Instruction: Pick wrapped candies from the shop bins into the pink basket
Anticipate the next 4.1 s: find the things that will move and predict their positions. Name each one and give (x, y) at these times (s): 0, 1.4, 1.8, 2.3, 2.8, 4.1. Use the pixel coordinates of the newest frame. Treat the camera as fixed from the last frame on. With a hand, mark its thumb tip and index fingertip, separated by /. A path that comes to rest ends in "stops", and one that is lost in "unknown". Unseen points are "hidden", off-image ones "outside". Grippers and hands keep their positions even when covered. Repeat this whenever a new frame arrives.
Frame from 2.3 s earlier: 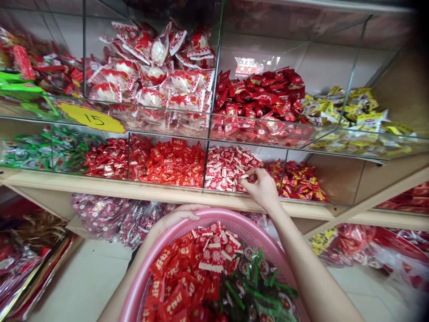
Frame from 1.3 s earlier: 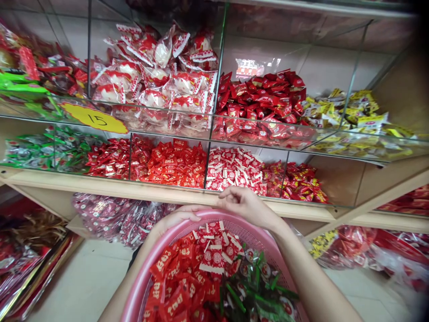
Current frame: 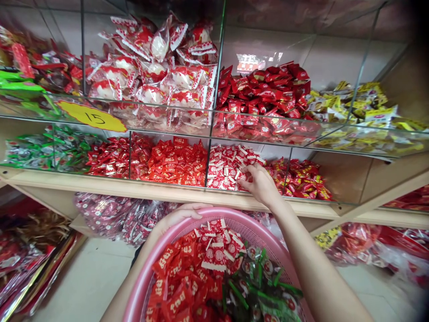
left hand: (201, 218)/(212, 207) (200, 219)/(212, 208) (200, 219)/(212, 209) (201, 219)/(213, 208) (201, 219)/(213, 207) (204, 210)/(211, 208)
right hand: (241, 179)/(242, 173) (251, 180)/(257, 180) (251, 183)/(255, 185) (247, 185)/(253, 184) (249, 184)/(252, 186) (241, 178)/(240, 178)

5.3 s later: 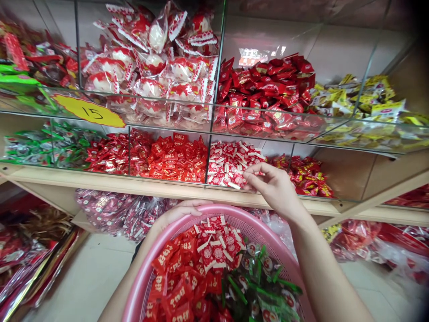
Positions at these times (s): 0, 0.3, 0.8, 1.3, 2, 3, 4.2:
red and white wrapped candy: hidden hidden hidden hidden (242, 175) (231, 195) hidden
right hand: (246, 176)/(246, 178) (237, 212)/(238, 215) (232, 221)/(233, 222) (242, 178)/(243, 179) (237, 182)/(241, 179) (237, 194)/(235, 197) (259, 172)/(260, 166)

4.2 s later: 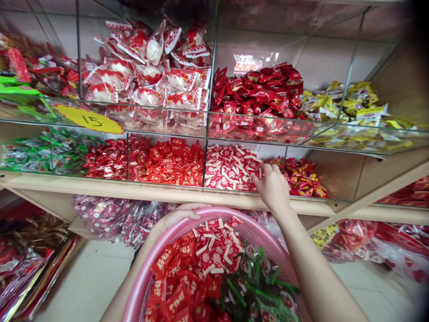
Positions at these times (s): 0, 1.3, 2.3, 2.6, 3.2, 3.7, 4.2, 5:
pink plastic basket of candies: (216, 276) (217, 277) (214, 270) (214, 273) (218, 280) (220, 284) (218, 278) (216, 275)
small bunch of red wrapped candies: hidden hidden hidden hidden (254, 170) (240, 216) (252, 224) (236, 219)
left hand: (199, 219)/(211, 207) (199, 219)/(211, 207) (199, 219)/(211, 207) (199, 218)/(211, 206) (203, 210)/(210, 207) (201, 215)/(210, 210) (195, 217)/(208, 209) (196, 217)/(208, 208)
right hand: (255, 175)/(256, 168) (258, 172)/(252, 169) (240, 176)/(241, 174) (248, 175)/(253, 163) (251, 173)/(255, 163) (239, 221)/(234, 198) (250, 231)/(244, 214) (239, 222)/(238, 206)

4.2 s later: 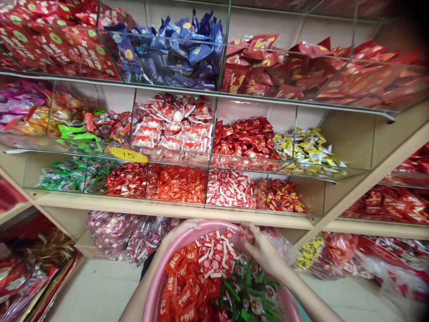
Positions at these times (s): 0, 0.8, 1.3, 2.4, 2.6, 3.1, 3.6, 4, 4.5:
small bunch of red wrapped candies: (246, 234) (234, 230) (232, 233) hidden hidden hidden hidden hidden hidden
right hand: (245, 240)/(240, 226) (236, 232)/(235, 219) (234, 236)/(230, 220) (240, 249)/(235, 236) (238, 247)/(232, 233) (235, 244)/(231, 230) (247, 208)/(246, 205) (246, 198)/(249, 196) (251, 192)/(252, 193)

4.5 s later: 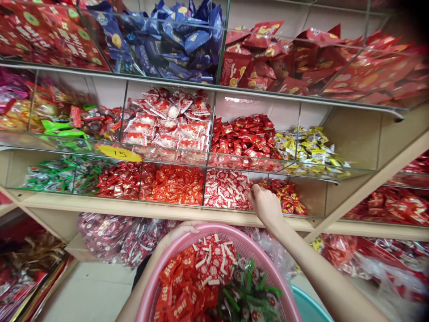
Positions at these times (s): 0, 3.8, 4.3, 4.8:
right hand: (250, 193)/(251, 195) (246, 189)/(242, 186) (225, 234)/(220, 236) (227, 223)/(224, 225)

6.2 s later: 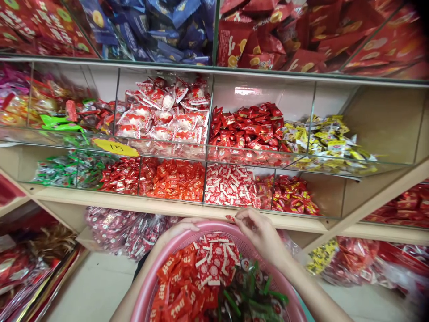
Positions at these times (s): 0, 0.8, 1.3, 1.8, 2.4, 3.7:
right hand: (238, 221)/(238, 224) (228, 237)/(229, 242) (233, 203)/(228, 201) (234, 194)/(222, 190) (232, 194)/(227, 186) (235, 241)/(228, 229)

